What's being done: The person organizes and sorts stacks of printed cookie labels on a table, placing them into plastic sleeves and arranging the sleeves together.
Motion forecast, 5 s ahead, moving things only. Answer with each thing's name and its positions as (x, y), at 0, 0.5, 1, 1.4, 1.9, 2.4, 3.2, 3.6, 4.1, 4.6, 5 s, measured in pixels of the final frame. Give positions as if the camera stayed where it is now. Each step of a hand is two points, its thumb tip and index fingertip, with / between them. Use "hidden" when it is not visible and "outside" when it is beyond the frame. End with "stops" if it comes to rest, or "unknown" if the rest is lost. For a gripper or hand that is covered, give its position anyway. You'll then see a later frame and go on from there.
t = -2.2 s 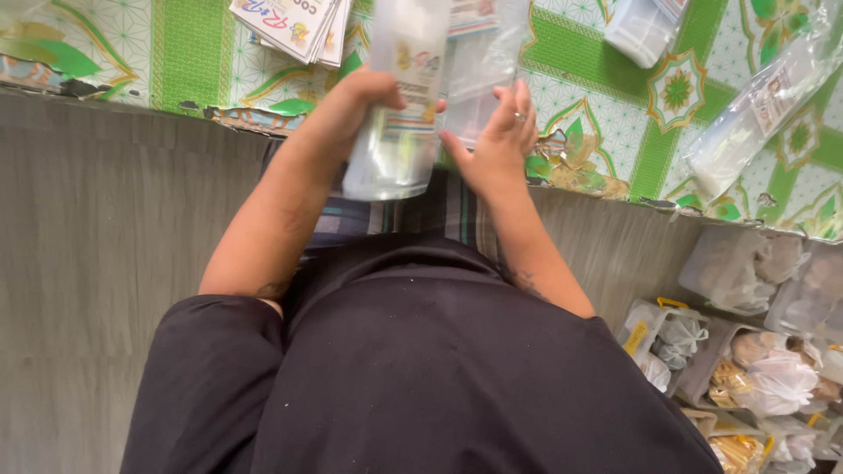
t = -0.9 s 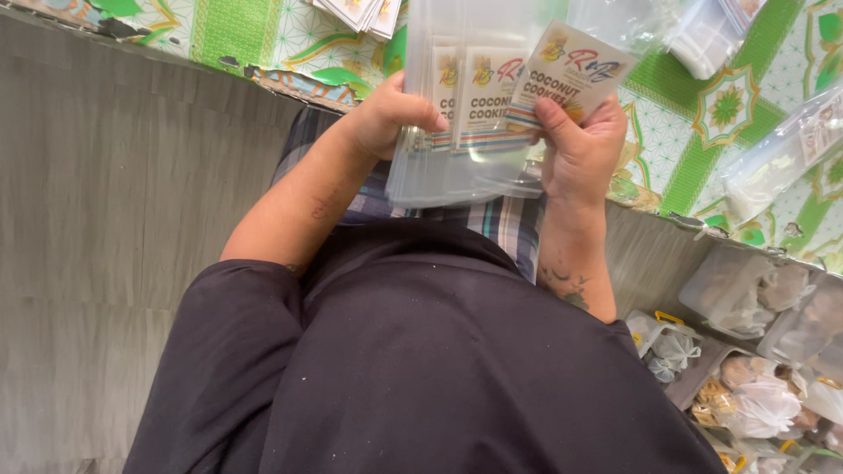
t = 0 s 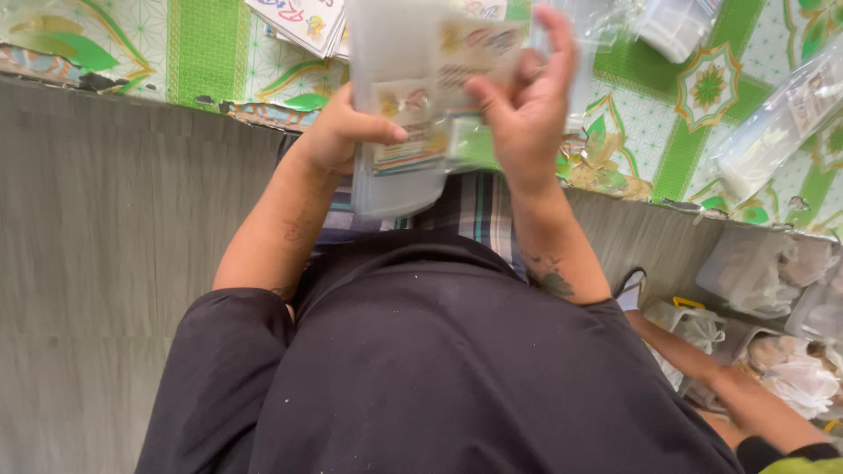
stack of coconut cookie sleeves: (399, 112) (407, 110) (406, 106) (406, 99) (390, 92) (398, 93) (391, 97) (383, 97) (366, 98) (385, 99) (360, 96)
left hand: (406, 133)/(438, 67) (408, 119)/(435, 63) (399, 111)/(429, 60) (392, 77)/(434, 53) (384, 102)/(409, 43) (395, 101)/(425, 44) (362, 96)/(396, 59) (353, 97)/(394, 50) (349, 106)/(377, 51) (375, 93)/(398, 46) (317, 76)/(395, 8)
right hand: (471, 90)/(537, 27) (458, 90)/(531, 18) (452, 93)/(509, 28) (426, 111)/(488, 22) (439, 99)/(491, 33) (423, 119)/(476, 23) (464, 70)/(510, 14) (508, 32)/outside (454, 68)/(517, 19) (442, 95)/(490, 42) (505, 40)/(527, 23)

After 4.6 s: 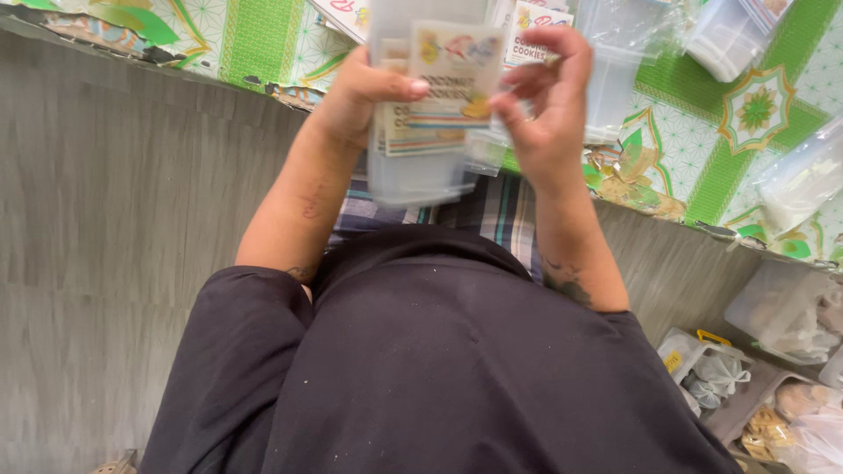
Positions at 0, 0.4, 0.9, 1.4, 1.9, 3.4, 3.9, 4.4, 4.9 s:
stack of coconut cookie sleeves: (427, 95) (405, 90) (427, 96) (424, 100) (441, 102) (448, 95) (455, 97) (450, 92) (439, 94)
left hand: (418, 89)/(445, 44) (366, 67)/(448, 6) (396, 88)/(475, 33) (417, 91)/(457, 43) (436, 72)/(476, 40) (429, 87)/(453, 49) (429, 83)/(456, 47) (429, 87)/(460, 40) (423, 88)/(465, 44)
right hand: (484, 96)/(539, 45) (552, 45)/(577, 29) (576, 30)/outside (500, 66)/(579, 13) (495, 96)/(571, 23) (527, 70)/(540, 57) (531, 86)/(556, 33) (562, 75)/(576, 61) (611, 91)/(626, 72)

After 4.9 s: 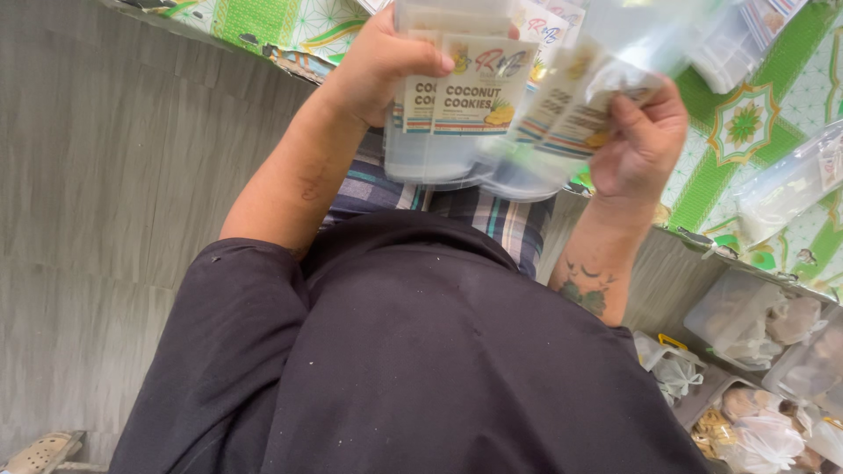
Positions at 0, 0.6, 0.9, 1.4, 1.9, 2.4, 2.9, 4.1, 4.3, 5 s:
stack of coconut cookie sleeves: (454, 82) (426, 69) (466, 77) (457, 77) (417, 65) (436, 73) (452, 73) (426, 62) (445, 83) (481, 85)
left hand: (439, 73)/(486, 33) (397, 33)/(432, 14) (466, 63)/(476, 30) (437, 59)/(471, 26) (384, 16)/(413, 10) (429, 51)/(462, 18) (461, 50)/(470, 9) (403, 4)/(424, 10) (438, 43)/(455, 26) (481, 67)/(501, 28)
right hand: (618, 99)/(634, 81) (560, 50)/(626, 4) (501, 81)/(532, 44) (532, 74)/(557, 48) (551, 51)/(609, 11) (522, 69)/(550, 50) (510, 81)/(574, 21) (560, 22)/outside (487, 86)/(571, 0) (522, 68)/(562, 46)

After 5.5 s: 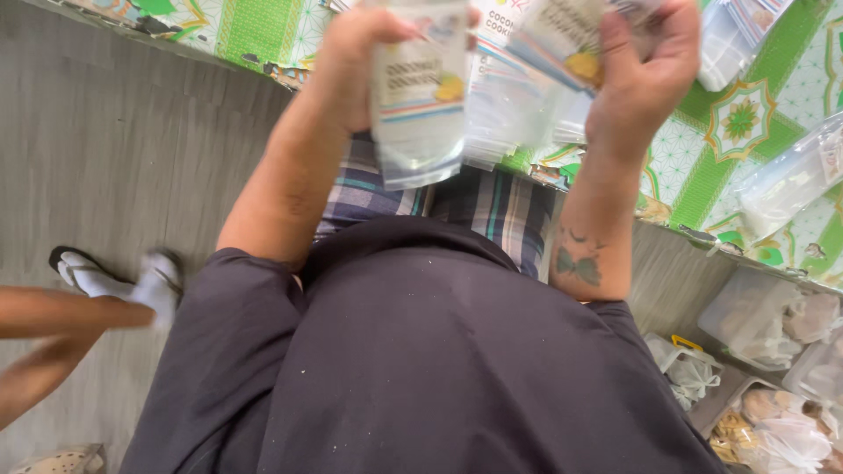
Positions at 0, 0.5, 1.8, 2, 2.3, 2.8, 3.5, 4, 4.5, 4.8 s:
stack of coconut cookie sleeves: (421, 74) (467, 90) (459, 76) (452, 69) (454, 61) (474, 46) (468, 50) (455, 25) (485, 42) (543, 47)
left hand: (406, 32)/(464, 16) (459, 92)/(489, 54) (448, 73)/(484, 36) (438, 66)/(467, 29) (440, 35)/(484, 35) (466, 56)/(484, 36) (448, 48)/(483, 36) (436, 34)/(477, 16) (489, 64)/(490, 42) (540, 95)/outside
right hand: (589, 28)/(634, 4) (490, 97)/(559, 22) (568, 64)/(668, 26) (601, 31)/outside (508, 82)/(557, 37) (505, 82)/(564, 37) (559, 37)/(595, 19) (610, 62)/(702, 30) (494, 73)/(511, 44) (558, 75)/(588, 55)

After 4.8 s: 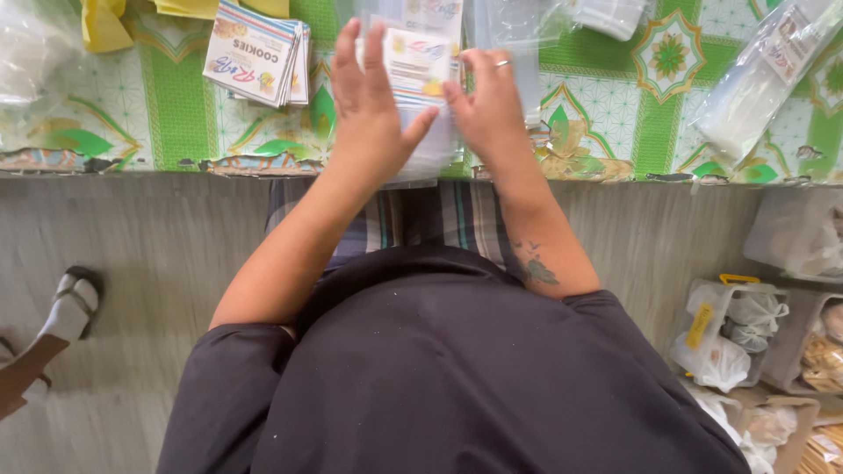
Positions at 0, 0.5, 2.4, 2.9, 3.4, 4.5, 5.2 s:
stack of coconut cookie sleeves: (411, 68) (436, 55) stops
stack of chocolate cookie sleeves: (764, 74) (764, 74) (734, 99) (720, 114) outside (579, 104) (480, 39)
clear crinkled outer wrapper: (759, 79) (759, 79) (726, 107) (692, 119) outside (569, 139) outside
left hand: (432, 108)/(379, 27) (502, 47)/(517, 6) (655, 119)/(665, 25) (607, 140)/(616, 98) (550, 11)/outside (563, 99)/outside (527, 156)/outside
right hand: (450, 80)/(468, 52) (530, 75)/(534, 35) (711, 106)/(723, 83) (740, 128)/(728, 96) (732, 39)/(795, 32) (599, 106)/(552, 94) (529, 121)/(496, 113)

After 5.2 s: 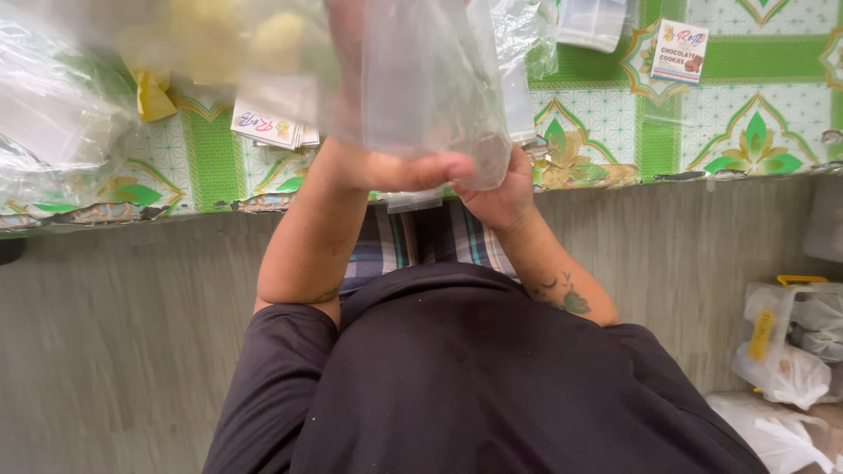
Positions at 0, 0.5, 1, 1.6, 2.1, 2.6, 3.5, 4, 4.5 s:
stack of chocolate cookie sleeves: (428, 72) (466, 74) (688, 104) (472, 104) (471, 77) (489, 88) (456, 107) (512, 161) (496, 163)
clear crinkled outer wrapper: (244, 46) (363, 57) (419, 63) (371, 25) stops
single chocolate cookie sleeve: (680, 53) (680, 53) (680, 53) (680, 53) (680, 53) (680, 53) (638, 86) (639, 100) (639, 100)
single chocolate cookie sleeve: hidden hidden hidden hidden hidden hidden hidden (563, 131) (664, 114)
right hand: (507, 136)/(474, 132) (556, 172)/(534, 139) (640, 191)/(627, 172) (473, 153)/(508, 86) (442, 207)/(467, 108) (453, 195)/(472, 105) (579, 127)/(615, 98) (540, 172)/(590, 104) (654, 122)/(717, 88)

